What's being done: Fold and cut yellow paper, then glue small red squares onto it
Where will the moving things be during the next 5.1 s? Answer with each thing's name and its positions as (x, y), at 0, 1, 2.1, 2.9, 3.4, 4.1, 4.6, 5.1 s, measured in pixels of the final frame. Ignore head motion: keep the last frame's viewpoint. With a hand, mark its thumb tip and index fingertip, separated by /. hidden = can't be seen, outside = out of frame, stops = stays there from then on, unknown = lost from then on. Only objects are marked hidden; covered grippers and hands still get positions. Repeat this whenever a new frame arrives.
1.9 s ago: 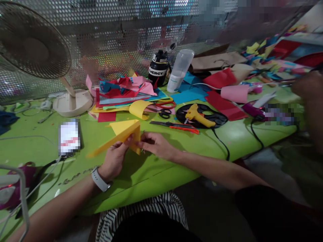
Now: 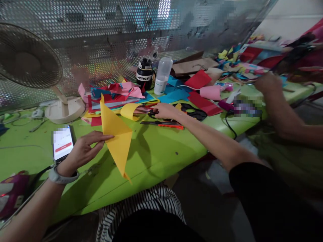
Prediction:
folded yellow paper: (117, 138) (110, 138) (115, 139) (116, 139) (116, 139) (117, 141) (118, 142) (119, 144)
black-handled scissors: (150, 112) (159, 109) (149, 149) (148, 149) (148, 150) (149, 151) (146, 153) (143, 154)
left hand: (106, 142)/(114, 137) (105, 137)/(105, 134) (110, 138)/(108, 138) (110, 139)/(109, 138) (111, 139)/(109, 139) (111, 139)/(109, 139) (112, 140)/(110, 140) (112, 142)/(112, 142)
right hand: (155, 116)/(155, 115) (162, 109)/(162, 106) (146, 156)/(155, 155) (145, 158)/(155, 155) (146, 159)/(155, 155) (147, 161)/(157, 156) (144, 163)/(154, 158) (142, 165)/(151, 158)

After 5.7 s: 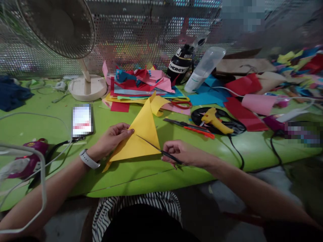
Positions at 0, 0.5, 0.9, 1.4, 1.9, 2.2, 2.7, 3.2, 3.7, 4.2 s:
folded yellow paper: (141, 136) (137, 140) (129, 129) (136, 127) (137, 128) (141, 134) (142, 141) stops
black-handled scissors: (161, 152) (169, 148) (183, 136) (195, 133) (179, 145) (171, 146) (163, 147) stops
left hand: (135, 132)/(132, 132) (128, 131)/(128, 128) (108, 119)/(114, 119) (126, 127)/(128, 113) (128, 130)/(130, 112) (132, 135)/(134, 116) (135, 140)/(140, 121) stops
right hand: (159, 163)/(167, 157) (168, 158)/(174, 151) (181, 149)/(188, 144) (204, 148)/(194, 145) (180, 156)/(185, 151) (170, 158)/(176, 152) (162, 158)/(163, 154) (164, 159)/(166, 155) (163, 160)/(167, 156) (162, 160)/(169, 155)

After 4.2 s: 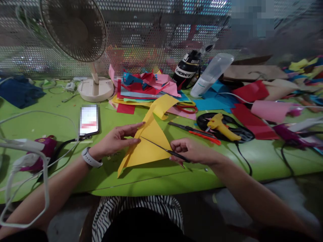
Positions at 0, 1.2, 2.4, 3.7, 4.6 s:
folded yellow paper: (147, 143) (147, 144) (146, 156) (144, 155) (143, 156)
black-handled scissors: (168, 151) (166, 152) (197, 144) stops
left hand: (141, 141)/(145, 124) (140, 142)/(145, 125) (143, 148)/(153, 137) (137, 155)/(141, 150) (138, 150)/(142, 146)
right hand: (167, 162)/(174, 158) (166, 163)/(175, 158) (170, 153)/(159, 144) (149, 151)/(154, 155) (149, 148)/(156, 154)

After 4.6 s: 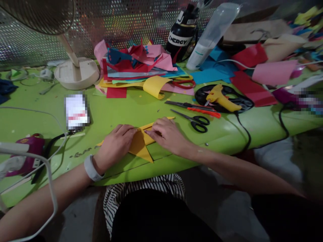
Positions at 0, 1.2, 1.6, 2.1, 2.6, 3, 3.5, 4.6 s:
left hand: (134, 137)/(138, 132) (132, 137)/(138, 132) (133, 134)/(137, 131) (132, 135)/(138, 131) (132, 144)/(137, 139) (136, 146)/(139, 141) (141, 152)/(145, 138) (145, 157)/(142, 140)
right hand: (146, 132)/(154, 138) (151, 137)/(150, 134) (149, 135)/(149, 136) (146, 133)/(147, 129) (147, 132)/(144, 125) (147, 131)/(142, 123) (147, 131)/(141, 124) (146, 131)/(141, 125)

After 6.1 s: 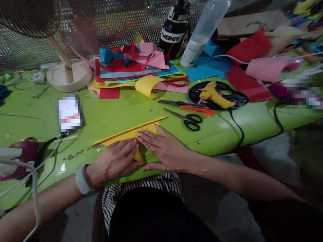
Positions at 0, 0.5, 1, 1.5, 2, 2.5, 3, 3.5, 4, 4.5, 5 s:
folded yellow paper: (136, 137) (138, 137) (139, 137) (138, 137) (138, 139) (137, 140) (133, 136) (133, 135) stops
left hand: (141, 163)/(141, 147) (142, 165)/(140, 148) (141, 166)/(140, 149) (138, 161)/(138, 152) (145, 146)/(134, 154) (138, 149)/(127, 158) (122, 145)/(127, 131) (121, 145)/(129, 134) (121, 143)/(126, 137) (127, 148)/(128, 148) (126, 142)/(121, 132)
right hand: (144, 171)/(136, 139) (156, 160)/(147, 140) (143, 143)/(158, 141) (146, 144)/(158, 141) (142, 148)/(155, 144) (142, 147)/(154, 143) (148, 149)/(162, 147) (137, 151)/(142, 144) (133, 146)/(135, 147) (131, 142)/(137, 142) (139, 138)/(139, 138)

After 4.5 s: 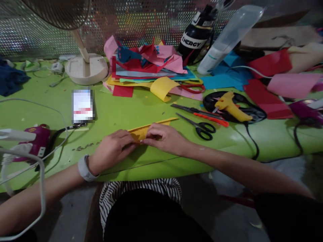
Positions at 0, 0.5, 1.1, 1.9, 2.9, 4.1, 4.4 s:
left hand: (137, 146)/(137, 147) (136, 140)/(132, 130) (141, 144)/(142, 142) (138, 147)/(144, 142) (140, 153)/(144, 141) (144, 168)/(143, 141) (143, 175)/(144, 143)
right hand: (142, 141)/(147, 142) (149, 138)/(149, 138) (148, 137)/(148, 136) (148, 136)/(148, 137) (149, 137)/(148, 137) (148, 156)/(148, 149) (147, 158)/(151, 150)

